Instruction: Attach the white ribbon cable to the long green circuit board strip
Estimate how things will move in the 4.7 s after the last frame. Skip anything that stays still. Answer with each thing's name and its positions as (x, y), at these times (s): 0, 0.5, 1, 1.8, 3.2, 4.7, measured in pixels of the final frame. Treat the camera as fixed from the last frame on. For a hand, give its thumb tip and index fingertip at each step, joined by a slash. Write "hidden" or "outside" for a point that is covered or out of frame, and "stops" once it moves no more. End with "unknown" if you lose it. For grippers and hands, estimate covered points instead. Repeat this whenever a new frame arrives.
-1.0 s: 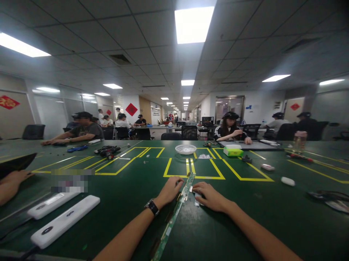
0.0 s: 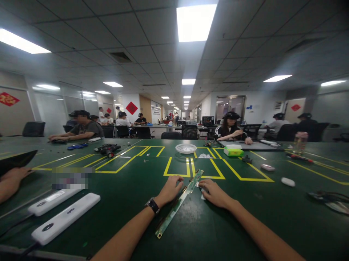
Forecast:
long green circuit board strip: (181, 201) (171, 214) (167, 212) (170, 210) (174, 209) (175, 208)
white ribbon cable with blue tip: (203, 196) (201, 199) (205, 206) (205, 212) (201, 216) (200, 216)
left hand: (183, 182)/(184, 181) (186, 192)/(187, 186) (181, 192)/(186, 181) (185, 194)/(186, 180) (189, 180)/(189, 180) (189, 179)/(187, 179)
right hand: (203, 192)/(197, 187) (200, 194)/(196, 189) (199, 191)/(199, 188) (194, 196)/(193, 195) (192, 189)/(194, 198) (191, 190)/(194, 199)

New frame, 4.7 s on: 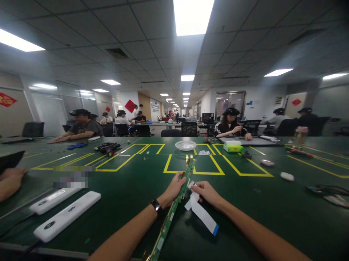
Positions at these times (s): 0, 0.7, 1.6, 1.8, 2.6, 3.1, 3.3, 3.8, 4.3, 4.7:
right hand: (191, 186)/(194, 195) (191, 186)/(194, 195) (191, 186)/(193, 194) (191, 187)/(194, 194) (193, 187)/(194, 189) (192, 191)/(193, 179) (192, 192)/(193, 181) (192, 191)/(194, 182) (192, 191)/(193, 181) (193, 184)/(193, 191)

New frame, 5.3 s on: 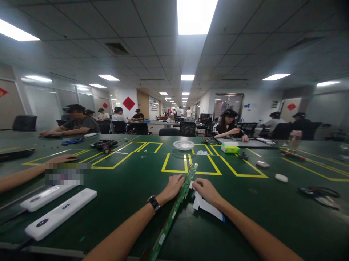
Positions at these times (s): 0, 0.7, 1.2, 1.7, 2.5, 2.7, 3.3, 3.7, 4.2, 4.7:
long green circuit board strip: (177, 206) (184, 197) (182, 206) (179, 209) (181, 199) (178, 203) (181, 199) (177, 208) stops
white ribbon cable with blue tip: (205, 205) (210, 196) (202, 196) (199, 198) (202, 192) (200, 194) (202, 192) (198, 196) (195, 201) (195, 201)
right hand: (193, 183)/(195, 189) (205, 183)/(202, 184) (201, 187)/(194, 186) (199, 189)/(191, 188) (201, 185)/(195, 183) (199, 188)/(193, 186) (202, 185)/(196, 184) (197, 189)/(191, 187) (194, 192)/(186, 191) (194, 192)/(186, 191)

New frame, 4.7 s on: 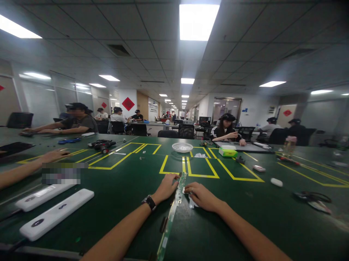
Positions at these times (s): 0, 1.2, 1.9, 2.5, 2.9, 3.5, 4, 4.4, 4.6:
long green circuit board strip: (173, 209) (171, 206) (173, 203) (169, 207) (171, 200) (167, 206) (168, 206) (168, 208) (167, 210)
white ribbon cable with blue tip: (193, 203) (195, 199) (191, 204) (194, 200) (196, 209) (195, 211) (194, 210) (201, 209) (201, 211)
left hand: (177, 182)/(180, 179) (180, 181)/(181, 179) (182, 186)/(182, 182) (182, 192)/(183, 181) (182, 180)/(184, 180) (184, 177)/(183, 182) (186, 179)/(186, 184) (187, 181)/(189, 186) (188, 185)/(190, 189)
right hand: (192, 195)/(184, 193) (195, 191)/(188, 189) (191, 195)/(183, 193) (192, 192)/(191, 189) (190, 187)/(193, 190) (188, 186)/(191, 193) stops

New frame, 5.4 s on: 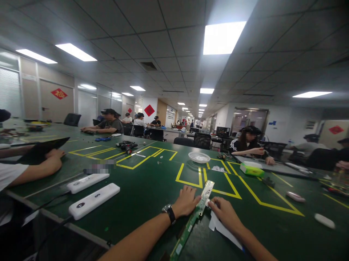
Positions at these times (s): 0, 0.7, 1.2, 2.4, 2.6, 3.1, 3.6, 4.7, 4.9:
long green circuit board strip: (194, 218) (204, 204) (199, 209) (192, 218) (196, 213) (193, 215) (189, 219) stops
white ribbon cable with blue tip: (220, 226) (226, 214) (220, 212) (215, 216) (219, 214) (216, 215) (209, 221) stops
left hand: (201, 195)/(198, 193) (195, 191)/(196, 186) (193, 191)/(195, 190) (193, 193)/(196, 193) (194, 193)/(196, 194) (194, 194)/(196, 193) stops
right hand: (209, 201)/(211, 207) (222, 202)/(220, 202) (219, 203)/(214, 201) (214, 207)/(208, 204) (218, 205)/(213, 202) (215, 207)/(210, 204) (208, 212)/(201, 209) stops

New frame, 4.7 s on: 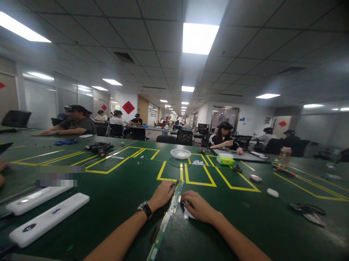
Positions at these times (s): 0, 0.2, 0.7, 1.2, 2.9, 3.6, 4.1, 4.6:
long green circuit board strip: (168, 215) (169, 216) (167, 217) (168, 217) (160, 220) (168, 216) (168, 216) (167, 219)
white ribbon cable with blue tip: (188, 213) (188, 213) (186, 217) (187, 213) (189, 210) (192, 222) (193, 223) (196, 223)
left hand: (173, 188)/(176, 187) (174, 188)/(176, 187) (174, 188)/(176, 186) (174, 189)/(176, 187) (178, 201)/(182, 189) (181, 186)/(182, 184) (181, 185)/(182, 183) (183, 189)/(186, 189)
right hand: (187, 205)/(181, 203) (187, 205)/(181, 204) (185, 207)/(179, 205) (187, 205)/(181, 203) (188, 202)/(187, 196) (184, 197)/(187, 206) stops

